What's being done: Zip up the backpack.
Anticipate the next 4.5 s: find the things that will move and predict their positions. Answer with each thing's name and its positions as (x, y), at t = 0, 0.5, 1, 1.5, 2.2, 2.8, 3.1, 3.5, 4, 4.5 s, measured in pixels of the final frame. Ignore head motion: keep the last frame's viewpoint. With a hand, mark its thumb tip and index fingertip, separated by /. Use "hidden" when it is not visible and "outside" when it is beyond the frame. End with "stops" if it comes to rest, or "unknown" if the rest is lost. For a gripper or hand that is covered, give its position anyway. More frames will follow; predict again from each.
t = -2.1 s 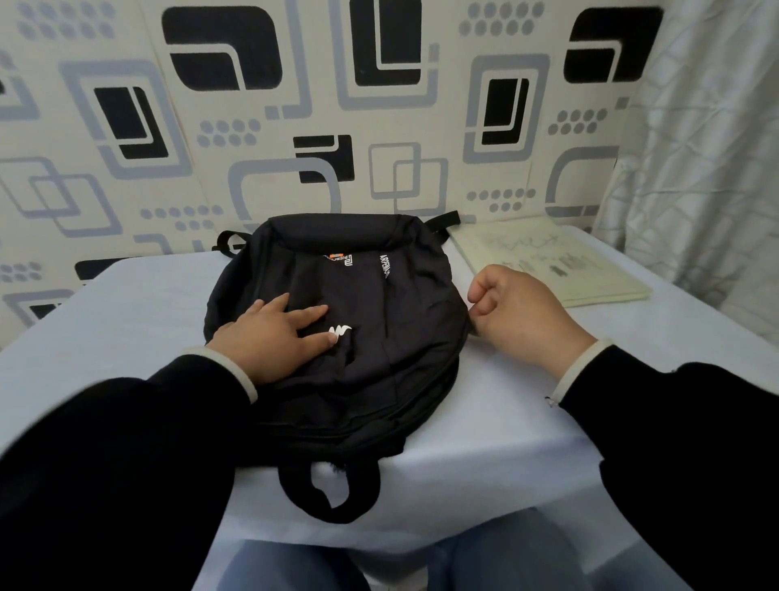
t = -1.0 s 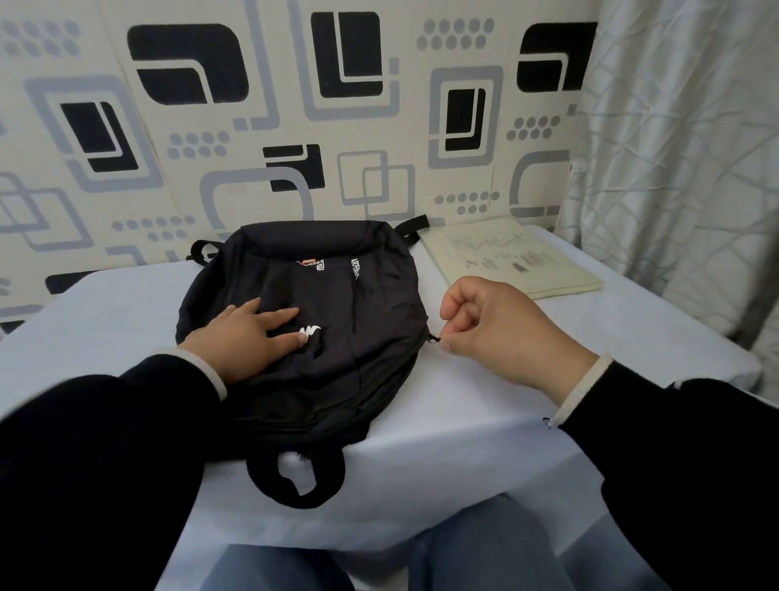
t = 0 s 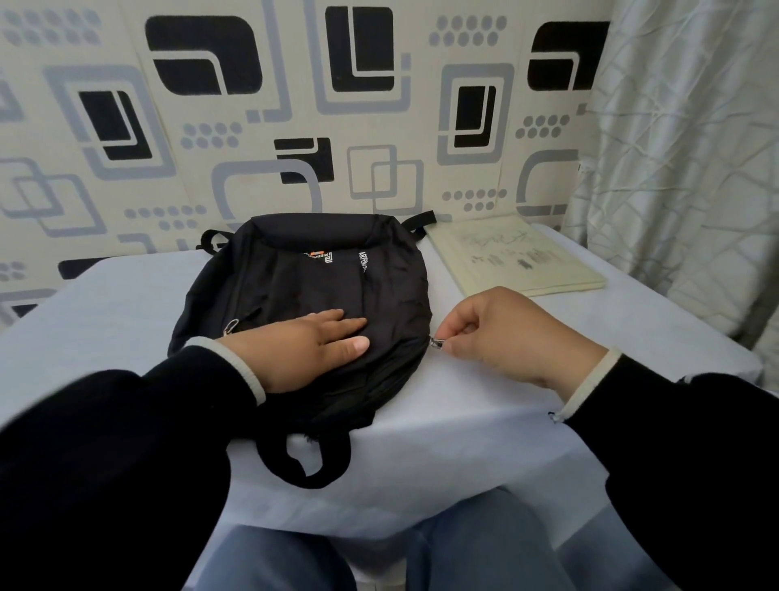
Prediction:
black backpack: (309, 317) (307, 316) (304, 318) (301, 319) (294, 317) (300, 311) (305, 306) (307, 305) (299, 309) (291, 312)
left hand: (368, 342)/(372, 314) (368, 339)/(371, 315) (370, 341)/(369, 317) (368, 339)/(376, 311) (386, 353)/(399, 343) (370, 367)/(378, 355) (355, 375)/(363, 366) (328, 384)/(340, 372) (317, 377)/(328, 372) (291, 374)/(305, 372)
right hand: (440, 342)/(436, 345) (422, 363)/(419, 364) (399, 379)/(393, 377) (382, 379)/(379, 379) (379, 356)/(364, 344) (394, 338)/(390, 333) (416, 324)/(409, 323) (420, 330)/(413, 329) (397, 342)/(375, 340) (304, 380)/(300, 373)

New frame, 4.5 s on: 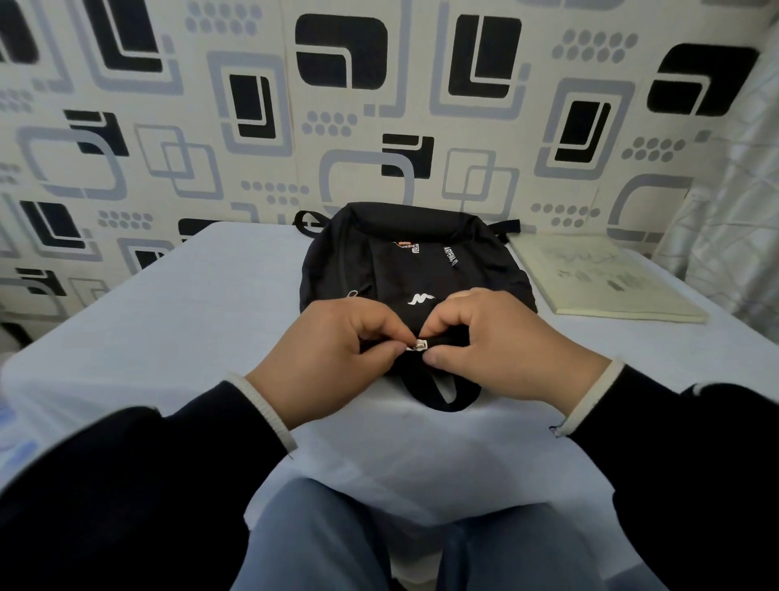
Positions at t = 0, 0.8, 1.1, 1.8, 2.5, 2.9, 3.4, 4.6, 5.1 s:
black backpack: (413, 289) (408, 288) (402, 289) (396, 287) (398, 286) (401, 288) (411, 284) stops
left hand: (404, 343)/(419, 343) (333, 326)/(345, 330) (332, 321)/(342, 326) (283, 299)/(290, 301) (291, 283)/(296, 280) (294, 275)/(299, 275) (288, 254)/(301, 253) (288, 252)/(301, 251) (283, 251)/(300, 250)
right hand: (413, 352)/(409, 345) (426, 353)/(427, 351) (385, 344)/(385, 330) (345, 334)/(350, 328) (299, 295)/(319, 301) (319, 297)/(338, 295) (334, 294)/(351, 294) (334, 299)/(354, 297) (328, 301)/(345, 300)

